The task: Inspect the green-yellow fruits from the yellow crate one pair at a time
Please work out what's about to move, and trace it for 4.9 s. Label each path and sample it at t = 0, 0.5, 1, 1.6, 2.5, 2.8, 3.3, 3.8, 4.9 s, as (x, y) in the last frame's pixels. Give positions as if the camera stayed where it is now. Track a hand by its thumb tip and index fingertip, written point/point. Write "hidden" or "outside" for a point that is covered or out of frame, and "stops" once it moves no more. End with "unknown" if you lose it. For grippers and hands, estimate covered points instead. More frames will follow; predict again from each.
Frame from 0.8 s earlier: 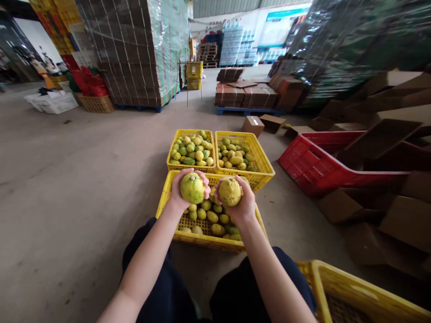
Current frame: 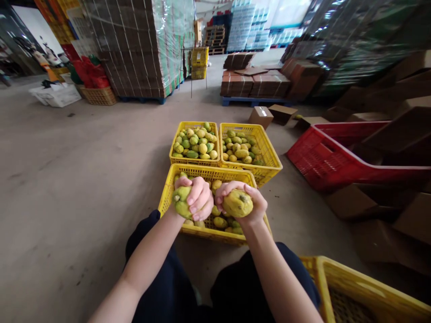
large green-yellow fruit: (184, 201) (183, 203) (187, 204) (203, 189) (206, 187) (202, 195) (220, 185) (219, 185) (223, 183)
blemished yellow fruit: (238, 204) (238, 205) (238, 205) (235, 189) (211, 172) (196, 174) (198, 180) stops
left hand: (191, 171)/(189, 193) (186, 167)/(190, 190) (189, 166)/(189, 193) (204, 166)/(208, 178) (201, 170)/(205, 174) (191, 167)/(199, 168) (191, 164)/(206, 173) (192, 165)/(206, 175) (196, 166)/(209, 175)
right hand: (245, 186)/(225, 195) (243, 188)/(224, 197) (242, 186)/(225, 195) (241, 170)/(228, 177) (193, 196)/(202, 173) (190, 204)/(199, 180) (204, 189)/(219, 172) (204, 189)/(219, 173) (208, 184)/(223, 171)

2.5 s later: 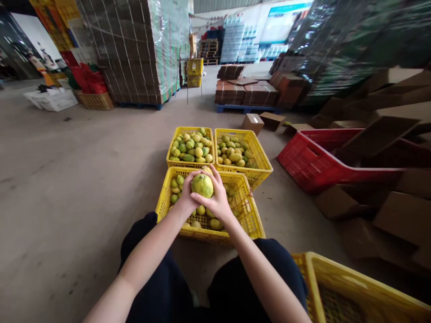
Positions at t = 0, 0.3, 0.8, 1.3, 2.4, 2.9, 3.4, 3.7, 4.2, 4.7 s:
large green-yellow fruit: (202, 187) (199, 194) (214, 184) (214, 184) (217, 182) (218, 182) (221, 181) (220, 181) (216, 182) (212, 183)
blemished yellow fruit: (206, 172) (193, 175) (194, 179) (194, 179) (197, 180) (194, 179) (198, 181) (198, 181) (191, 177) (195, 179)
left hand: (197, 171)/(201, 175) (187, 169)/(195, 169) (188, 165)/(202, 173) (189, 165)/(202, 174) (193, 166)/(205, 175) (190, 165)/(200, 174) (196, 168)/(206, 177) (195, 168)/(205, 177) (186, 164)/(196, 170) (192, 165)/(203, 174)
right hand: (190, 195)/(198, 173) (187, 201)/(196, 180) (200, 188)/(214, 172) (200, 188)/(213, 173) (204, 184)/(217, 171) (204, 183)/(217, 171) (207, 180)/(220, 171) (206, 181)/(219, 171) (202, 184)/(215, 170) (200, 187)/(211, 172)

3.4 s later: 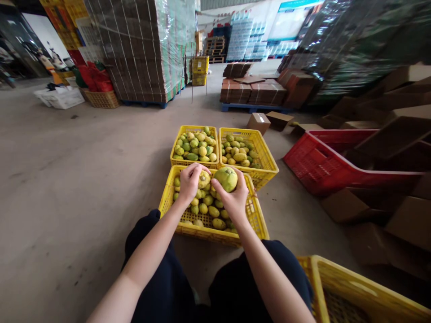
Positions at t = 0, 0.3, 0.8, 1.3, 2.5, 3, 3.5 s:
large green-yellow fruit: (226, 179) (225, 180) (221, 180) (217, 181) (221, 182) (226, 183) (225, 185)
blemished yellow fruit: (203, 179) (202, 180) (195, 175) (200, 177) (198, 172) stops
left hand: (201, 166)/(211, 176) (200, 166)/(210, 175) (191, 162)/(201, 168) (196, 163)/(208, 172) (196, 162)/(204, 159) (190, 157)/(199, 162) (191, 157)/(199, 160)
right hand: (212, 179)/(225, 170) (211, 180)/(224, 170) (207, 182)/(220, 169) (204, 185)/(216, 170) (230, 170)/(222, 172) stops

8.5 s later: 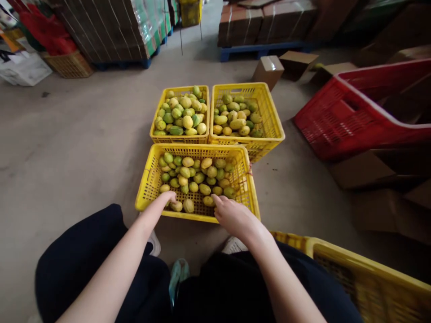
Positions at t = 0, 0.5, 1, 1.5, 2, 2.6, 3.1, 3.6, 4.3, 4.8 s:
round pale yellow fruit: (189, 205) (194, 203) (156, 164) (138, 175) (133, 159) (113, 157) (89, 188) (69, 211) hidden (124, 189)
smooth oval yellow-green fruit: (217, 190) (217, 190) (217, 190) (217, 190) (218, 190) (217, 189) (196, 173) (198, 167) (191, 185) (203, 178)
right hand: (217, 213)/(208, 201) (221, 211)/(219, 195) unknown

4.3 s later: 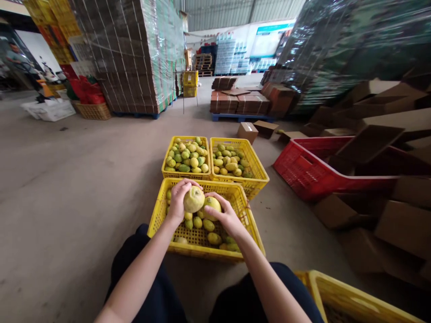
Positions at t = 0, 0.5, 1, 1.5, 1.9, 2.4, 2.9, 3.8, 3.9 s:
round pale yellow fruit: (193, 199) (192, 199) (190, 199) (190, 200) (189, 199) (182, 197) (180, 197) (184, 194) (184, 194)
left hand: (192, 184)/(198, 187) (187, 187)/(194, 187) (188, 181)/(194, 185) (189, 183)/(194, 186) (187, 182)/(192, 185) (180, 183)/(185, 184) (175, 185)/(180, 185) (176, 188)/(184, 186) (177, 189)/(186, 186)
right hand: (203, 208)/(203, 199) (215, 192)/(211, 195) (218, 193)/(212, 193) (213, 193)/(210, 196) (211, 191)/(206, 194) (214, 189)/(214, 192) (210, 192)/(213, 192) (210, 189)/(210, 192) (211, 190)/(210, 192)

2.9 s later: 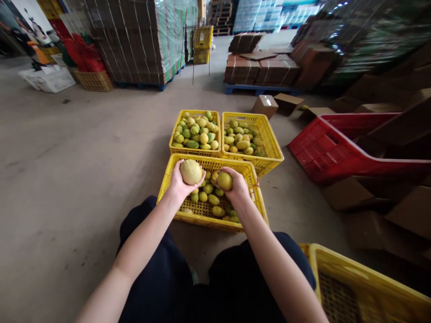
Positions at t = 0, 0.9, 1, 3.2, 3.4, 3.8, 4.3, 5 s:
round pale yellow fruit: (191, 171) (194, 169) (195, 169) (196, 176) (197, 176) (198, 172) (200, 173) (197, 176)
left hand: (185, 160)/(191, 160) (186, 163)/(195, 161) (187, 164)/(196, 161) (188, 169)/(196, 166) (188, 168)/(196, 165) (191, 162)/(199, 163) (194, 166)/(206, 167) (193, 170)/(204, 169)
right hand: (222, 168)/(225, 168) (223, 165)/(221, 168) (223, 166)/(221, 168) (216, 170)/(217, 171) (219, 171)/(220, 172) (227, 175)/(224, 173) (232, 171)/(228, 171) (224, 175)/(223, 175)

